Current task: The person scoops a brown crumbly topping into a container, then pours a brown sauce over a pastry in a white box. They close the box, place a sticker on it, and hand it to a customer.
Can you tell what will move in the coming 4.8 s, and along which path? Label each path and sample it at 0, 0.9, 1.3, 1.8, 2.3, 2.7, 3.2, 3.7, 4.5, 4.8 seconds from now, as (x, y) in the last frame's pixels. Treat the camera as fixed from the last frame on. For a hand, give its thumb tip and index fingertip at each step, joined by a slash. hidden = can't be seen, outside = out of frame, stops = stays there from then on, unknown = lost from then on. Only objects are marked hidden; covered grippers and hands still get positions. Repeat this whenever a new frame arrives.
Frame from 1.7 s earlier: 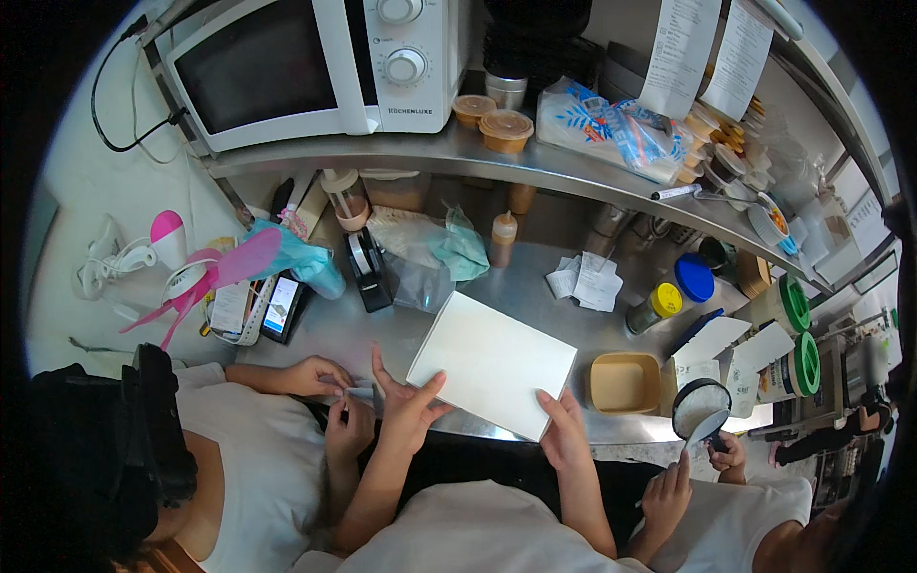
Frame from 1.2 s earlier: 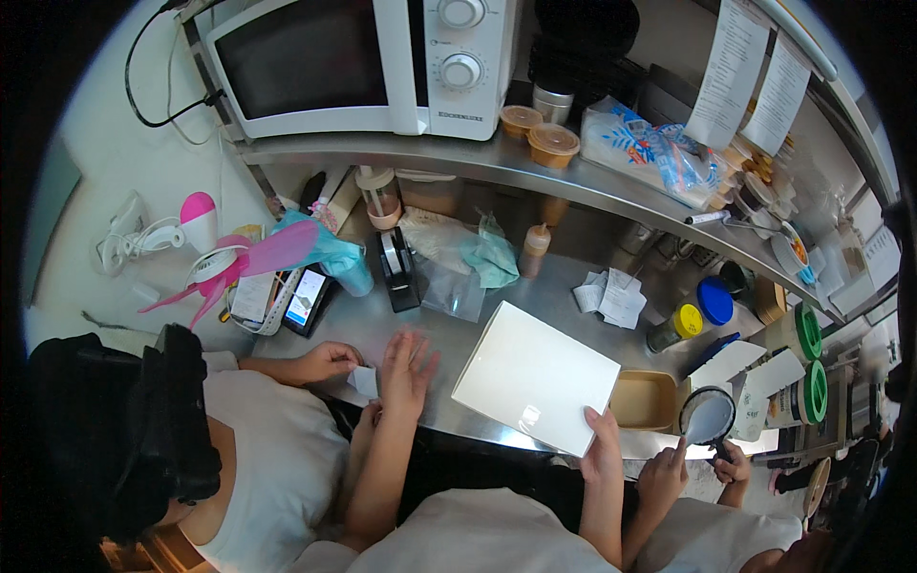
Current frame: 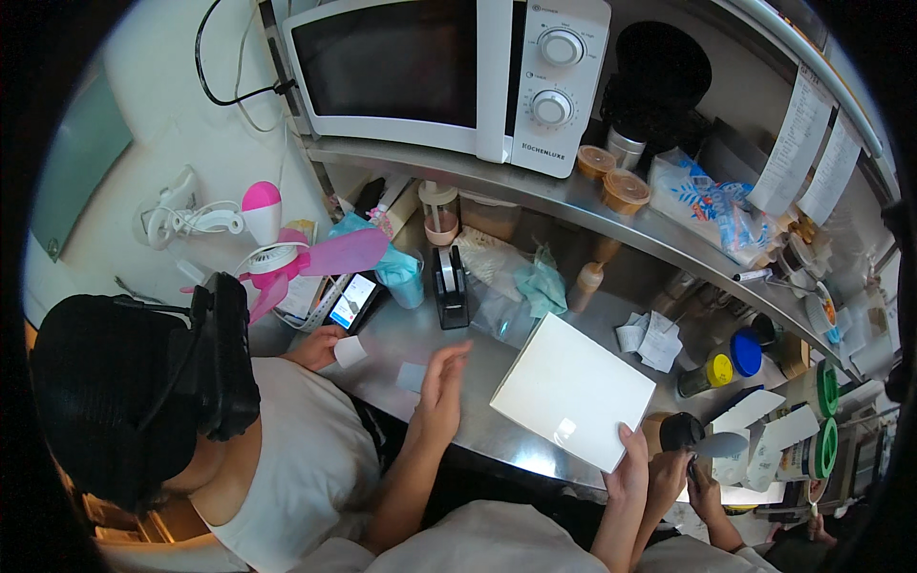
white takeout box: (573, 391) (551, 395) (555, 393) (566, 394) (552, 383) (545, 393) (543, 388) (558, 406) stops
left hand: (460, 362)/(462, 340) (468, 360)/(488, 350) (501, 370)/(526, 361) (543, 384)/(573, 378) (496, 401)/(514, 383) (489, 397)/(489, 389) (393, 335)/(385, 334) (526, 570)/(534, 558) outside outside
right hand: (622, 427)/(614, 406) (594, 421)/(579, 402) (593, 419)/(578, 398) (598, 423)/(585, 403) (585, 412)/(577, 398) (586, 409)/(579, 401) (582, 408)/(579, 406) (577, 431)/(575, 427) (481, 540)/(483, 534) (469, 535)/(470, 530)

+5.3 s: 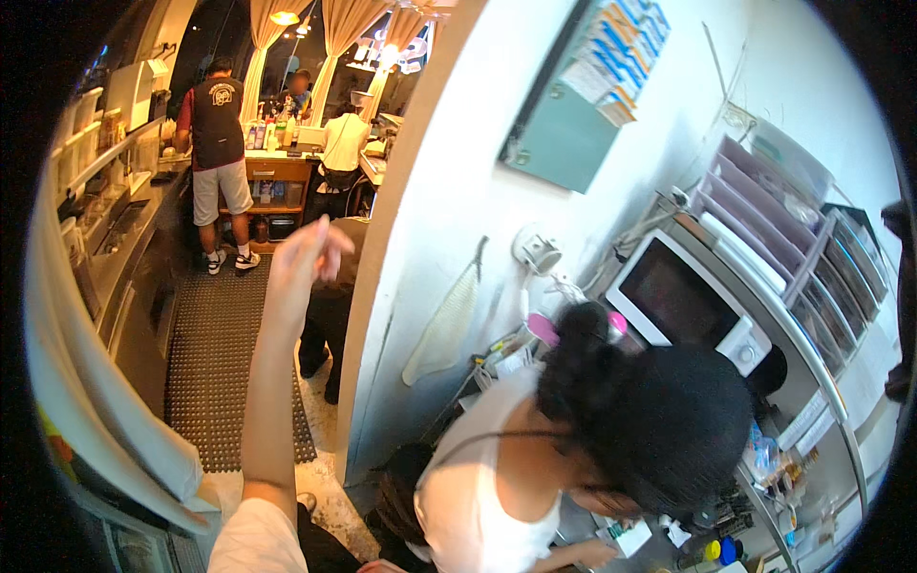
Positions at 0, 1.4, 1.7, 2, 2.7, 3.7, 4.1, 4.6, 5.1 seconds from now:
small metal clip: hidden (414, 211) (403, 186) (403, 186) (399, 189) outside outside outside outside
left hand: (320, 223)/(346, 252) (410, 215)/(429, 215) (389, 208)/(387, 191) (404, 213)/(423, 206) (402, 216)/(419, 206) outside outside outside outside
right hand: outside/(367, 567) (385, 328)/(430, 328) (388, 332)/(425, 330) (390, 334)/(419, 327) (393, 323)/(416, 311) outside outside outside outside

